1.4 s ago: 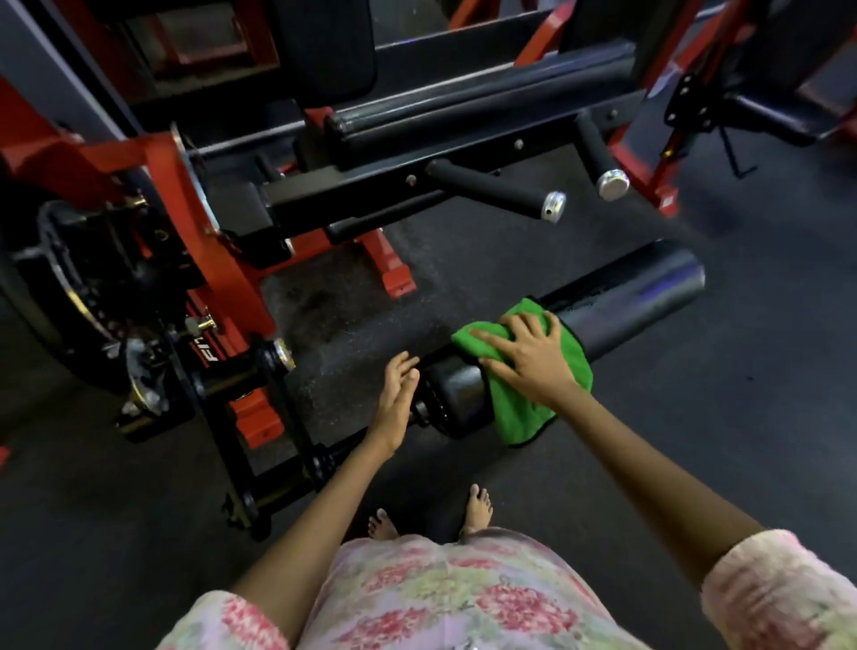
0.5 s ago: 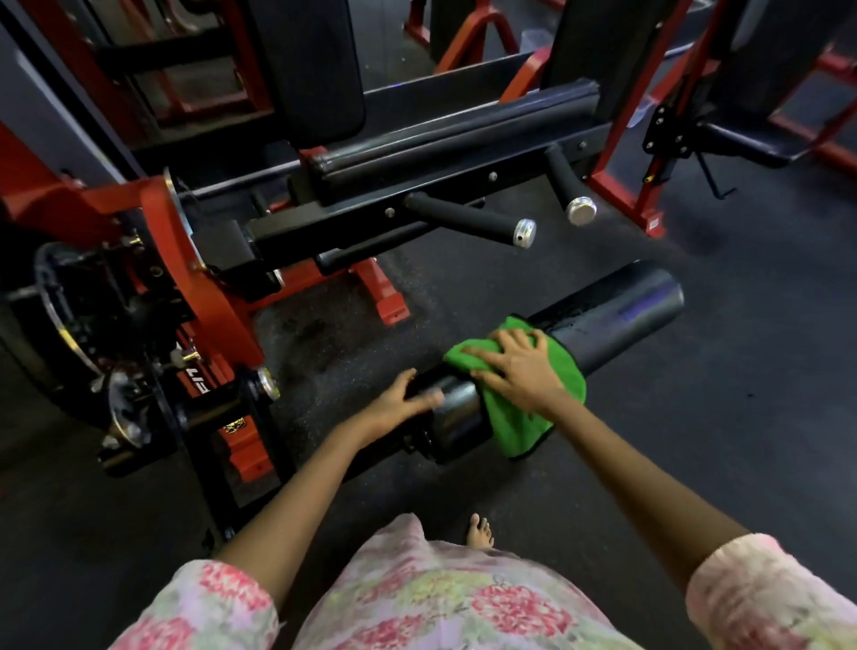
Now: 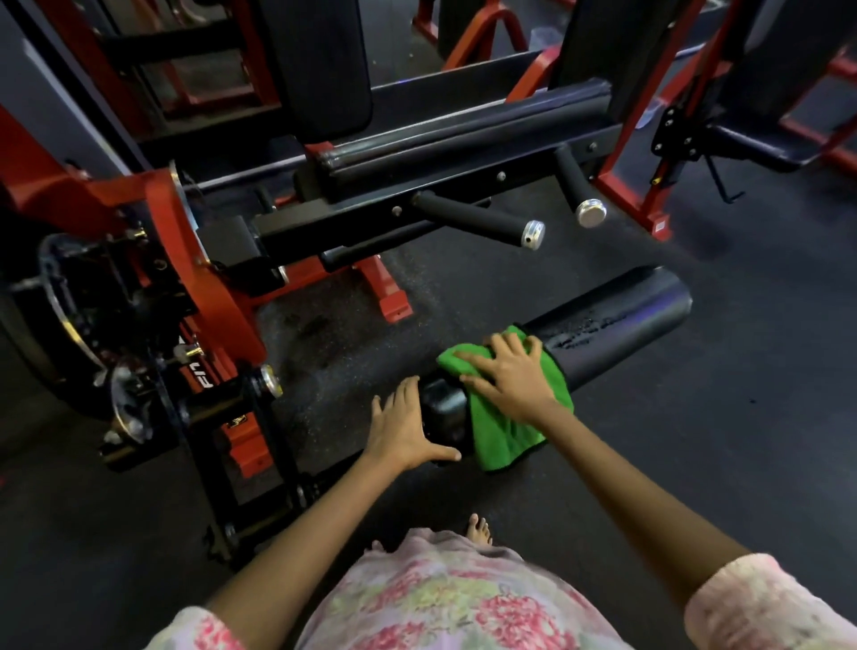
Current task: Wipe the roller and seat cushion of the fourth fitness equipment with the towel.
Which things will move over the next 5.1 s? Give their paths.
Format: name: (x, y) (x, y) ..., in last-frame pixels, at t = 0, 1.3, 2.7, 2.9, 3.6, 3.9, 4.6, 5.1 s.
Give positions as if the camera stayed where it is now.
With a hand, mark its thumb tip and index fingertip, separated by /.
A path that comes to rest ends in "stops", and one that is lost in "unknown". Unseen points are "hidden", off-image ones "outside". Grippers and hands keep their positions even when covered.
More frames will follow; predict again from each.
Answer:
green towel: (506, 399) (493, 416) (502, 421) (513, 402) (474, 428) (517, 397) (481, 418) (482, 407)
left hand: (457, 450)/(412, 372) (412, 427)/(408, 381) (457, 458)/(401, 378) (454, 464)/(403, 385) (443, 471)/(404, 397) (444, 433)/(401, 367) (448, 454)/(403, 373) (443, 436)/(415, 381)
right hand: (461, 367)/(460, 347) (453, 409)/(439, 383) (484, 418)/(464, 380) (466, 370)/(466, 349) (439, 418)/(422, 386) (463, 356)/(461, 335) (444, 418)/(424, 390) (423, 395)/(409, 380)

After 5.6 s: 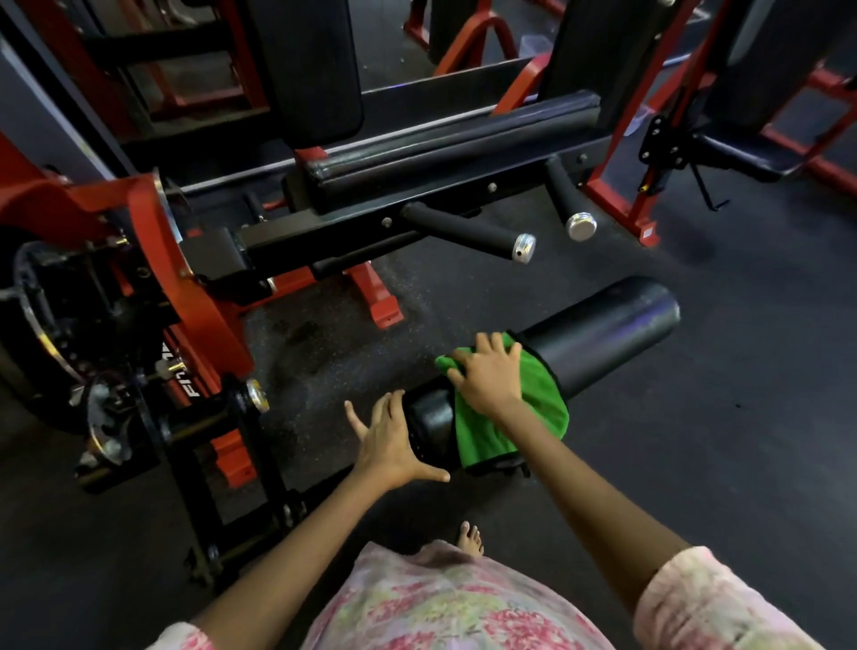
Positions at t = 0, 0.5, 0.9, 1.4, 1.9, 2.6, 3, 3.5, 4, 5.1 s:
green towel: (509, 402) (495, 418) (503, 424) (523, 405) (526, 399) (506, 417) (513, 430) (539, 403) (515, 412) (531, 407)
left hand: (446, 463)/(395, 387) (448, 481)/(398, 389) (417, 464)/(399, 392) (432, 449)/(402, 401) (444, 471)/(399, 384) (448, 482)/(401, 394) (427, 427)/(402, 375) (479, 446)/(432, 369) (481, 460)/(440, 380) (491, 443)/(449, 367)
right hand: (441, 368)/(445, 351) (445, 387)/(446, 363) (474, 437)/(455, 399) (482, 375)/(478, 351) (484, 367)/(482, 347) (454, 393)/(452, 369) (498, 421)/(479, 385) (507, 367)/(499, 340) (485, 392)/(480, 367) (497, 373)/(495, 346)

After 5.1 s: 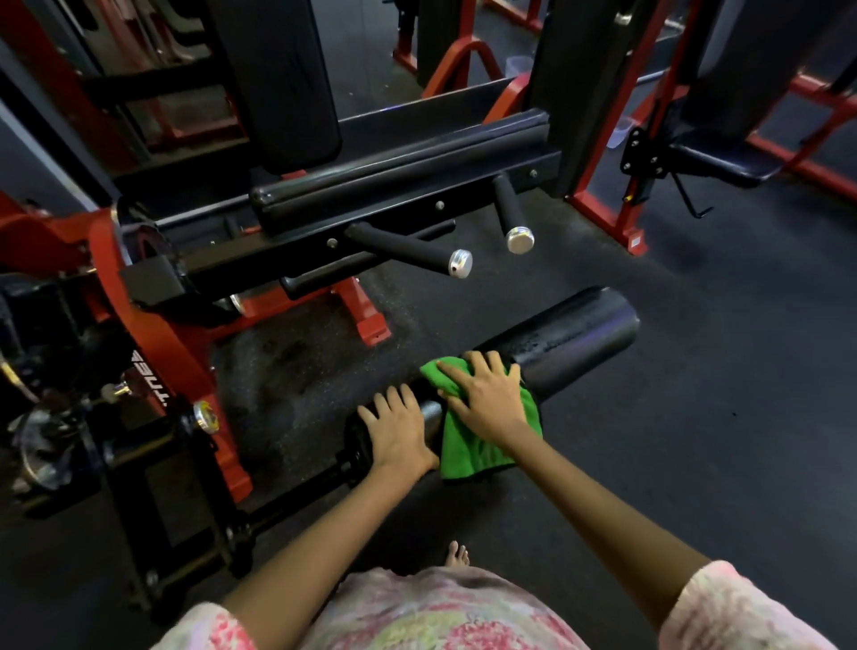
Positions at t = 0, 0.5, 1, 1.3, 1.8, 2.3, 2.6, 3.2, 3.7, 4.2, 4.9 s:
green towel: (479, 421) (479, 419) (522, 390) (524, 391) (498, 414) (493, 409) (536, 385) (544, 380) (550, 372) (567, 370) (543, 384)
left hand: (442, 459)/(399, 383) (438, 451)/(401, 383) (464, 411)/(416, 354) (472, 431)/(428, 367) (463, 431)/(437, 365) (467, 433)/(418, 372) (468, 436)/(418, 368) (469, 442)/(421, 370) (483, 428)/(425, 366) (478, 436)/(418, 369) (467, 410)/(423, 354)
right hand: (444, 388)/(445, 360) (435, 389)/(438, 362) (481, 350)/(484, 328) (500, 348)/(501, 324) (466, 385)/(459, 354) (458, 379)/(450, 350) (495, 351)/(493, 328) (496, 346)/(493, 325) (506, 336)/(509, 318) (530, 339)/(524, 314) (495, 375)/(483, 346)

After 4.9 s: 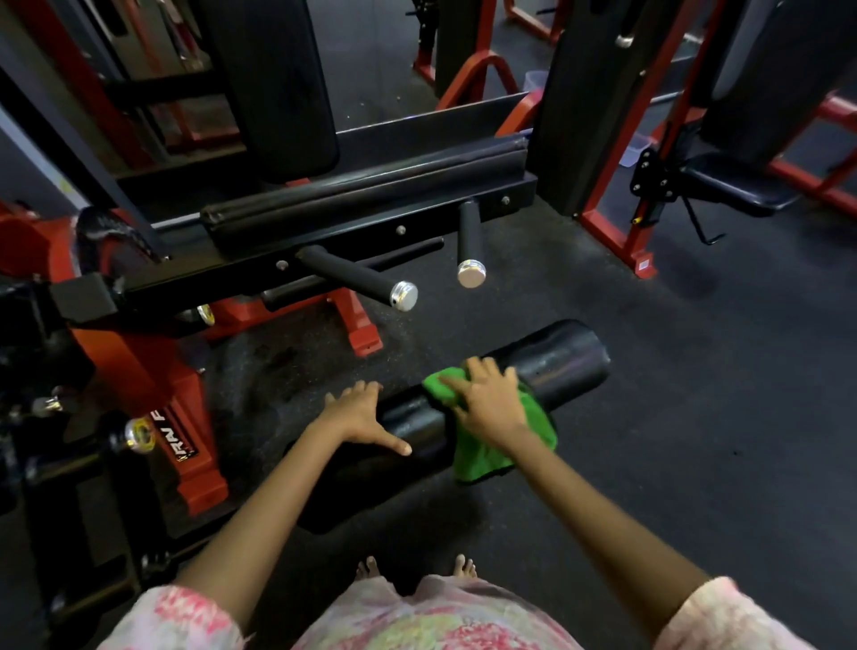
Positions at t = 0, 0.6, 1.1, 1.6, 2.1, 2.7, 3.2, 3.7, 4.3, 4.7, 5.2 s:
green towel: (491, 425) (494, 415) (500, 413) (502, 410) (500, 396) (527, 372) (549, 381) (517, 399) (546, 381) (495, 411) (494, 412)
left hand: (409, 447)/(376, 382) (418, 467)/(377, 392) (429, 482)/(386, 400) (419, 463)/(387, 392) (442, 465)/(410, 378) (443, 465)/(405, 382) (442, 469)/(409, 387) (442, 448)/(405, 377) (441, 464)/(393, 386) (445, 474)/(398, 394) (455, 444)/(411, 381)
right hand: (442, 411)/(433, 379) (438, 387)/(430, 363) (447, 371)/(451, 352) (457, 371)/(465, 362) (456, 368)/(463, 352) (486, 345)/(496, 335) (514, 362)/(516, 341) (489, 392)/(474, 364) (514, 352)/(516, 331) (465, 399)/(452, 369) (469, 415)/(458, 374)

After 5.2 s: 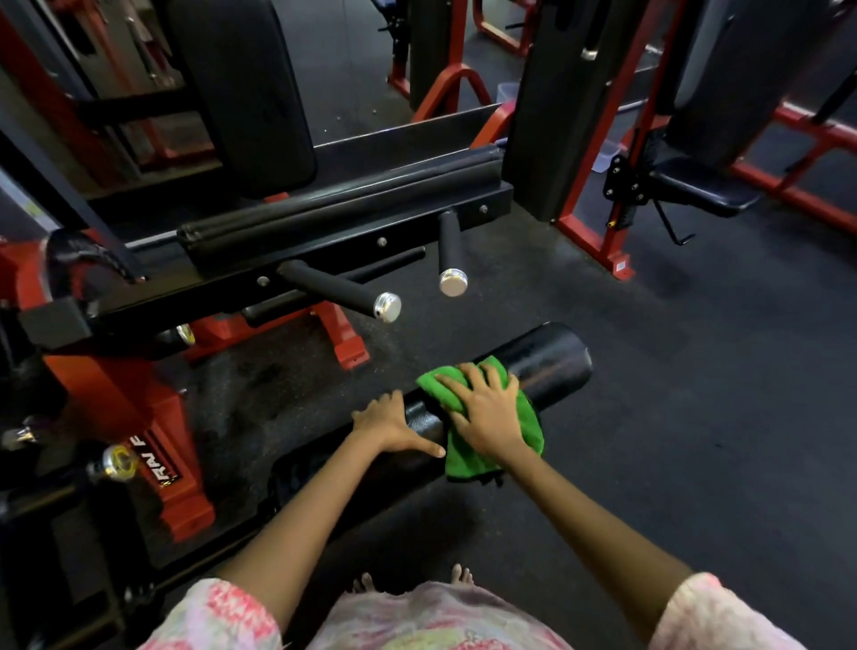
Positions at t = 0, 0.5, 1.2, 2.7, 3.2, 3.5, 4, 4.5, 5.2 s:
green towel: (482, 418) (510, 394) (495, 415) (556, 381) (568, 379) (519, 410) (519, 408) (519, 406) (528, 408)
left hand: (445, 453)/(398, 392) (449, 469)/(403, 390) (472, 446)/(425, 381) (481, 427)/(427, 369) (488, 450)/(437, 378) (487, 447)/(438, 377) (488, 448)/(439, 378) (488, 429)/(432, 363) (492, 445)/(446, 376)
right hand: (457, 423)/(444, 382) (463, 365)/(465, 344) (474, 401)/(456, 367) (525, 352)/(520, 330) (544, 351)/(541, 327) (496, 397)/(478, 364) (497, 391)/(481, 361) (492, 394)/(473, 363) (511, 390)/(492, 361)

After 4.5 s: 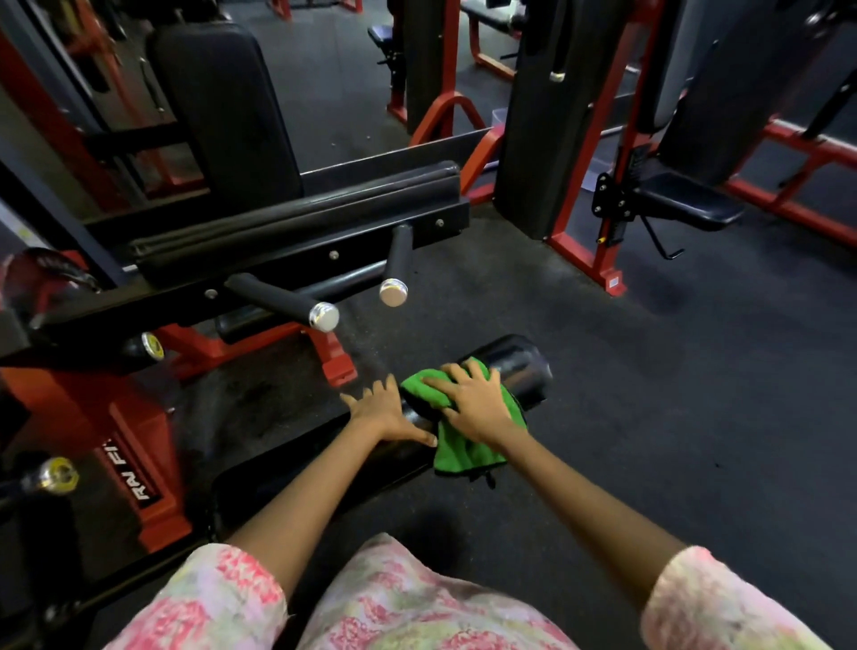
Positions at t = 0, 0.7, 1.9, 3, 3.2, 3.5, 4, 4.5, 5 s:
green towel: (469, 418) (477, 420) (497, 418) (522, 401) (504, 396) (518, 396) (533, 379) (538, 376) (543, 388)
black padded roller: (387, 448) (385, 447) (387, 446) (388, 445) (389, 445) (388, 445) (402, 437) stops
left hand: (435, 441)/(385, 375) (440, 458)/(396, 388) (442, 456)/(393, 383) (449, 445)/(395, 382) (456, 433)/(405, 375) (458, 437)/(408, 375) (483, 401)/(439, 349) (490, 404)/(443, 361) (494, 422)/(448, 357)
right hand: (441, 405)/(423, 374) (461, 401)/(443, 372) (481, 403)/(464, 379) (500, 377)/(492, 353) (465, 377)/(452, 353) (499, 371)/(483, 348) (511, 353)/(500, 330) (517, 353)/(507, 332) (534, 377)/(514, 347)

